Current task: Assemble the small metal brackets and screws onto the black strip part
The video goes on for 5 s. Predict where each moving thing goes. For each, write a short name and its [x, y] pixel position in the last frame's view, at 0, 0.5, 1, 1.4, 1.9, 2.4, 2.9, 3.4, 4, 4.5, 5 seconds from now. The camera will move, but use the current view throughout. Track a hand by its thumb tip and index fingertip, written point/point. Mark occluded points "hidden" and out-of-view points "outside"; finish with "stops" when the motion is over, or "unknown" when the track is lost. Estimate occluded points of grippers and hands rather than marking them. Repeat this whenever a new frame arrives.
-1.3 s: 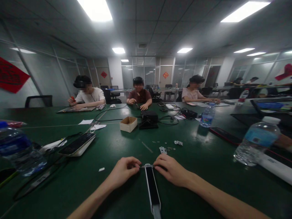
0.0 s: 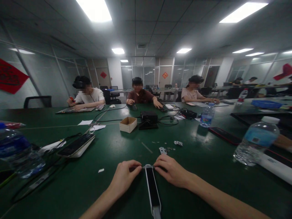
black strip with silver frame: [152, 187] [157, 189] [156, 189] [156, 190] [156, 190] [157, 190] [156, 190] [156, 191] [156, 183] [155, 181] [153, 181]
left hand: [142, 167]/[144, 168] [142, 174]/[145, 173] stops
right hand: [156, 168]/[153, 168] [156, 169]/[154, 169] [156, 169]/[155, 170] [156, 170]/[155, 171] [156, 170]/[155, 171] [156, 170]/[155, 171] [157, 170]/[155, 170] [156, 170]/[155, 170] [157, 169]/[155, 167] [172, 149]/[167, 147] [172, 150]/[171, 152]

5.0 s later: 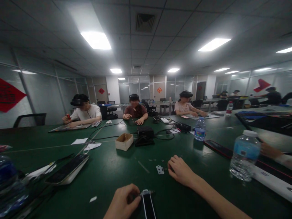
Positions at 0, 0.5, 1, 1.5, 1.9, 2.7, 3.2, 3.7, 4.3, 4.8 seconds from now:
black strip with silver frame: [149, 207] [148, 207] [148, 207] [149, 210] [149, 210] [149, 210] [149, 210] [150, 218] stops
left hand: [140, 196]/[141, 198] [140, 197]/[141, 198] [140, 198]/[142, 196] [139, 198]/[139, 198] [140, 196]/[139, 196] [146, 204]/[149, 207] [146, 205]/[149, 208] [135, 199]/[137, 197] [138, 199]/[140, 197] [139, 198]/[141, 197]
right hand: [170, 169]/[169, 170] [171, 173]/[171, 174] [170, 174]/[165, 176] [160, 192]/[156, 195] [159, 190]/[155, 192] [153, 201]/[150, 205] [150, 203]/[150, 202] [155, 192]/[153, 193] stops

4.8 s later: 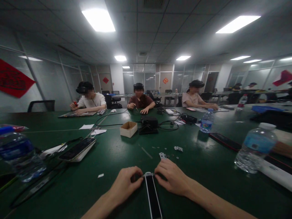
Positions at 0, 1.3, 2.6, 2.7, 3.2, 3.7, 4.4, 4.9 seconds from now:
black strip with silver frame: [152, 196] [152, 196] [152, 193] [152, 193] [152, 193] [152, 194] [152, 190] [152, 190]
small silver metal bracket: [162, 156] [162, 156] [161, 157] [158, 162] [136, 170] [138, 176] [139, 171] [139, 174]
left hand: [142, 178]/[143, 178] [143, 178]/[144, 178] [141, 175]/[144, 173] [145, 180]/[146, 178] [137, 166]/[132, 178] [139, 171]/[134, 183] [138, 168]/[136, 179] [138, 171]/[136, 179]
right hand: [157, 175]/[155, 176] [157, 175]/[155, 176] [166, 155]/[163, 156] [164, 160]/[160, 161] [158, 176]/[154, 174] [157, 176]/[154, 176] [157, 174]/[155, 175] [156, 173]/[154, 173]

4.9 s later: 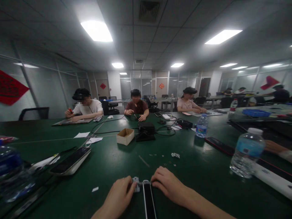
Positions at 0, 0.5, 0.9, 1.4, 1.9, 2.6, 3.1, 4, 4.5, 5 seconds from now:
small silver metal bracket: [175, 155] [173, 154] [172, 153] [159, 178] [158, 183] [157, 181] [156, 182] stops
left hand: [135, 181]/[133, 190] [135, 182]/[135, 187] [136, 187]/[139, 187] stops
right hand: [154, 182]/[151, 183] [169, 158]/[167, 155] [175, 154]/[173, 155] [160, 180]/[155, 179] [154, 186]/[151, 181] [157, 183]/[152, 179] [156, 184]/[150, 180] [161, 174]/[159, 176] [156, 181]/[154, 180] [157, 181]/[153, 180]

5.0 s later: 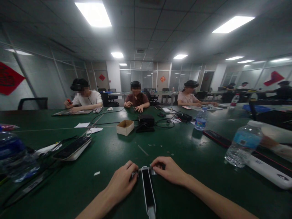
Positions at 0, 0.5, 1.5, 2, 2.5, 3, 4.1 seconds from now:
left hand: [136, 173]/[139, 173] [135, 172]/[139, 173] [135, 170]/[139, 173] [136, 171]/[139, 174] [136, 172]/[139, 174] [143, 175]/[145, 176] [136, 172]/[139, 171]
right hand: [155, 168]/[151, 168] [152, 167]/[150, 168] [152, 168]/[149, 169] [174, 151]/[171, 151] [168, 151]/[166, 153] [147, 174]/[145, 175] [155, 169]/[152, 168]

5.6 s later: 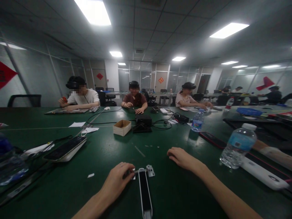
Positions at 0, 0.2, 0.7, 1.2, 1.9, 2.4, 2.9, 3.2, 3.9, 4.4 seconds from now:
right hand: [170, 157]/[168, 158] [172, 156]/[170, 157] [151, 171]/[149, 169] [151, 170]/[150, 170] [151, 169]/[149, 170] [150, 167]/[149, 168] [151, 164]/[150, 171] [151, 164]/[150, 171] [159, 154]/[158, 145] [160, 152]/[158, 151]

